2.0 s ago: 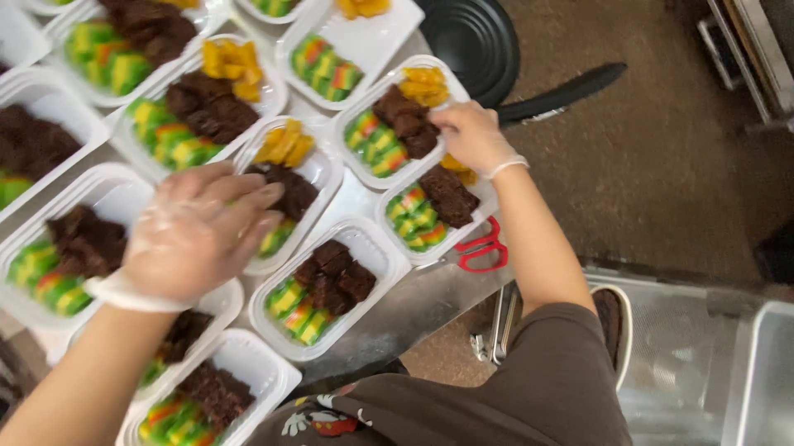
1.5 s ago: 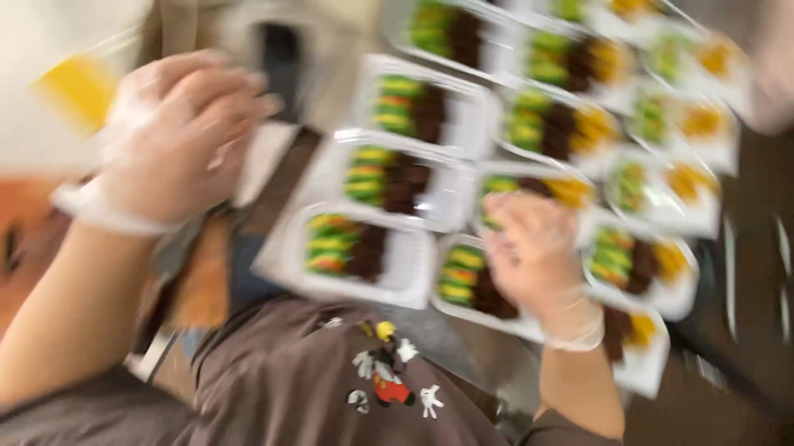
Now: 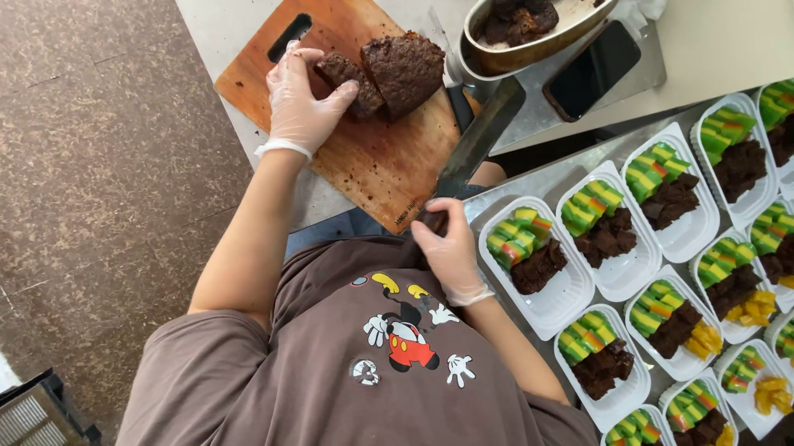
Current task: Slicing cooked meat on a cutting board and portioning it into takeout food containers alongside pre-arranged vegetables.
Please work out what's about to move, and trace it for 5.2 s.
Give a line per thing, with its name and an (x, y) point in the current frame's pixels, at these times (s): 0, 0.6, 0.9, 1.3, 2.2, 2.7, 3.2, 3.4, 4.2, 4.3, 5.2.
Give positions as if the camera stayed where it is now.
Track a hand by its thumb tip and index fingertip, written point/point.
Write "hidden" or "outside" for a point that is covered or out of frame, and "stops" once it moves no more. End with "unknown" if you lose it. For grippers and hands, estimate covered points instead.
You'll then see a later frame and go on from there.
large cleaver with wooden handle: (471, 151) (454, 145) (367, 127) (356, 132) (346, 105) (455, 153) (479, 135) (474, 146) (363, 128) (363, 127) (335, 117)
thick slice of dark cooked meat: (350, 84) (361, 124) (348, 131) (346, 132) (361, 120) (365, 118) (372, 121) (367, 120) (340, 130) (340, 127) (347, 116)
left hand: (351, 88)/(318, 54) (369, 130)/(346, 89) (339, 122)/(318, 90) (341, 123)/(324, 98) (347, 124)/(334, 105) (332, 136)/(344, 96) (353, 126)/(363, 95) (355, 135)/(367, 76) (338, 124)/(326, 106) (337, 122)/(326, 105) (321, 128)/(317, 111)
right hand: (415, 227)/(431, 208) (437, 242)/(485, 194) (405, 212)/(415, 191) (398, 212)/(409, 195) (382, 184)/(398, 179) (463, 242)/(471, 228) (471, 226)/(473, 215) (471, 230)/(476, 211) (402, 200)/(412, 193) (402, 197)/(409, 192) (385, 189)/(391, 170)

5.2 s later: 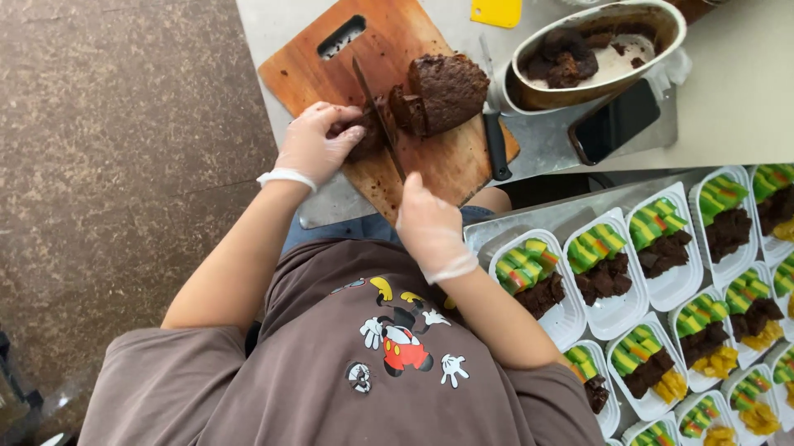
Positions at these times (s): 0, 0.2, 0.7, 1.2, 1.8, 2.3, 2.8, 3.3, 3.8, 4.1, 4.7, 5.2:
large cleaver with wooden handle: (380, 124) (370, 93) (364, 142) (392, 148) (472, 145) (362, 145) (339, 170) stops
thick slice of dark cooked meat: (385, 123) (383, 126) (381, 123) (376, 128) (409, 120) (301, 135) (613, 312) outside outside outside outside outside
left hand: (358, 129)/(355, 112) (355, 134)/(352, 115) (345, 138)/(336, 123) (371, 157)/(340, 109) (411, 140)/(402, 101) (303, 97)/(305, 95) (603, 320)/(647, 296) outside outside outside outside outside
right hand: (407, 200)/(416, 183) (400, 173)/(407, 164) (398, 216)/(404, 201) (421, 218)/(430, 219) (482, 232)/(486, 229) (436, 227)/(435, 191) (649, 310)/(611, 265) outside/(725, 435) outside outside outside outside

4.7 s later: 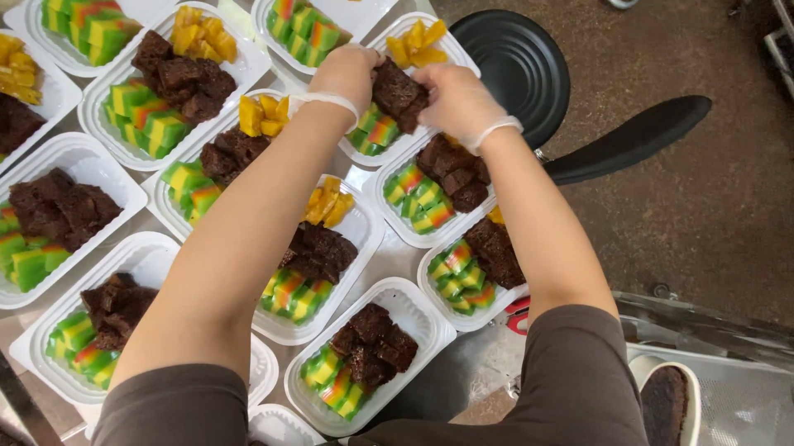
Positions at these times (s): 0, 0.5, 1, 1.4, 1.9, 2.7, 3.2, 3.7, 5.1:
thick slice of dark cooked meat: (398, 94) (376, 82) (284, 135) stops
left hand: (370, 72)/(377, 60) (280, 133)/(280, 102) outside outside outside outside outside outside outside
right hand: (424, 121)/(415, 81) (395, 120)/(406, 112) outside outside outside outside outside outside outside

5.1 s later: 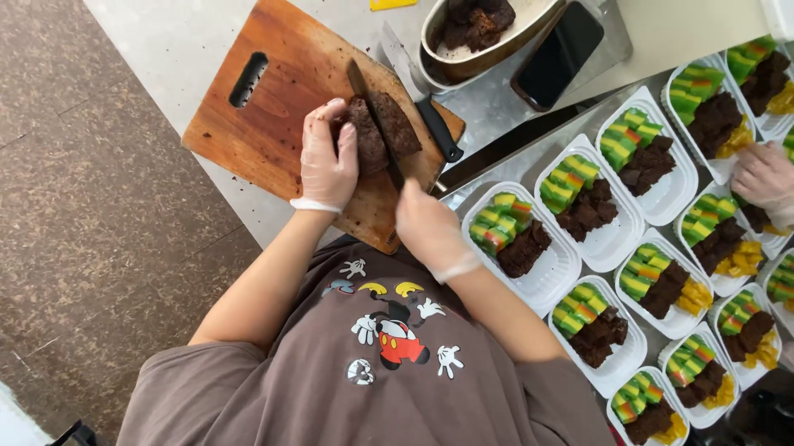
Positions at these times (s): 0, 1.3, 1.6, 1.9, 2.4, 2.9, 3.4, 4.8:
large cleaver with wooden handle: (377, 128) (335, 93) (374, 164) (435, 167) (442, 165) (440, 162) (437, 164) (397, 157)
large chunk of dark cooked meat: (376, 131) (365, 120) (365, 138) (378, 147) (399, 150) (396, 156) (346, 160) (259, 132)
left hand: (350, 128)/(340, 107) (348, 136)/(336, 121) (344, 136)/(330, 118) (336, 137)/(344, 109) (351, 176)/(369, 116) (347, 159)/(384, 124) (329, 160)/(334, 132) (305, 123)/(278, 86)
right hand: (403, 197)/(411, 193) (373, 180)/(381, 173) (407, 225)/(414, 225) (455, 244)/(459, 257) (454, 236)/(455, 245) (455, 233)/(455, 242) (451, 233)/(453, 243) (427, 228)/(427, 230)

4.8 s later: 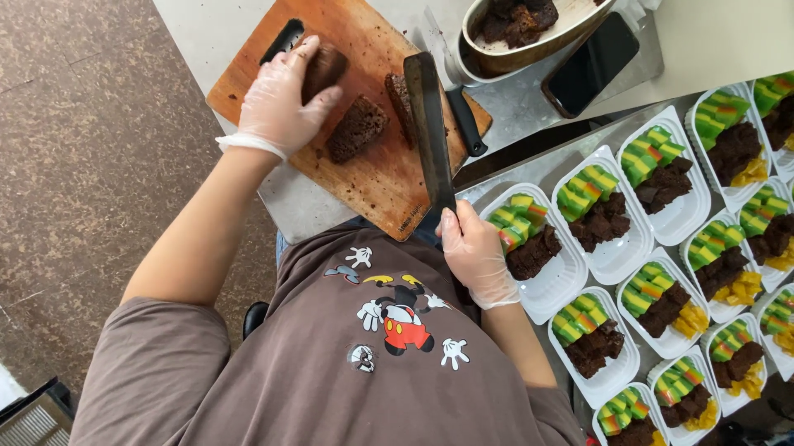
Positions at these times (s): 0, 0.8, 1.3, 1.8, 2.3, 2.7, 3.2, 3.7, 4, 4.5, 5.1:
large cleaver with wooden handle: (431, 136) (405, 120) (363, 113) (377, 124) (337, 88) (369, 124) (325, 82) (324, 77) (338, 107) (310, 84) (458, 105)
large chunk of dark cooked meat: (325, 74) (343, 111) (344, 114) (343, 111) (344, 101) (344, 117) (342, 101) (346, 107) (347, 114) (341, 111) (373, 116)
left hand: (339, 92)/(316, 51) (360, 152)/(345, 72) (338, 109)/(324, 73) (330, 110)/(309, 73) (325, 112)/(316, 82) (312, 116)/(297, 85) (311, 114)/(303, 85) (307, 115)/(302, 91) (304, 127)/(294, 104) (310, 129)/(302, 113) (402, 158)/(374, 67)
right hand: (446, 214)/(445, 216) (428, 201)/(432, 202) (387, 186)/(397, 186) (398, 192)/(408, 190) (367, 167)/(376, 161) (389, 194)/(402, 194) (359, 168)/(368, 162) (358, 155)/(368, 154) (367, 187)/(380, 187) (341, 166)/(352, 164) (456, 187)/(453, 196)

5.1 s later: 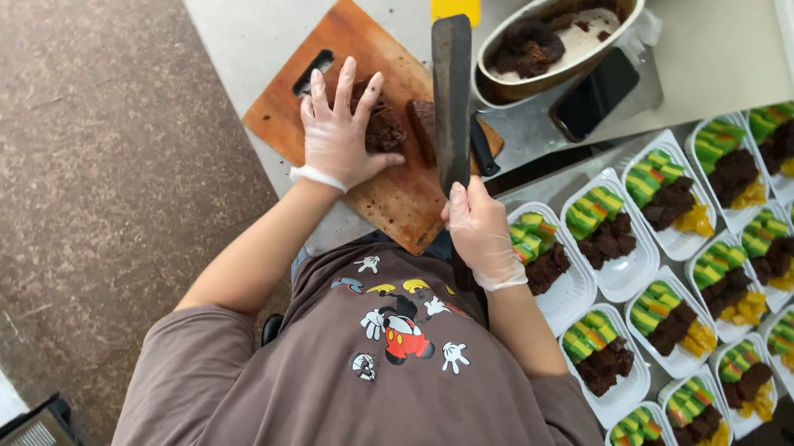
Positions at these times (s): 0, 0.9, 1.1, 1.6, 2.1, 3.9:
large cleaver with wooden handle: (453, 109) (364, 115) (364, 118) (364, 118) hidden hidden
large chunk of dark cooked meat: (372, 120) (289, 107) (329, 110) (468, 100) (792, 263) (761, 302)
left hand: (399, 160)/(374, 73) (270, 70)/(279, 72) (308, 75)/(322, 76) (461, 107)/(454, 89) outside (764, 292)/(757, 284)
right hand: (452, 187)/(449, 196) (380, 179)/(398, 143) (364, 138)/(385, 91) (553, 149)/(556, 117) outside (777, 299)/(773, 299)

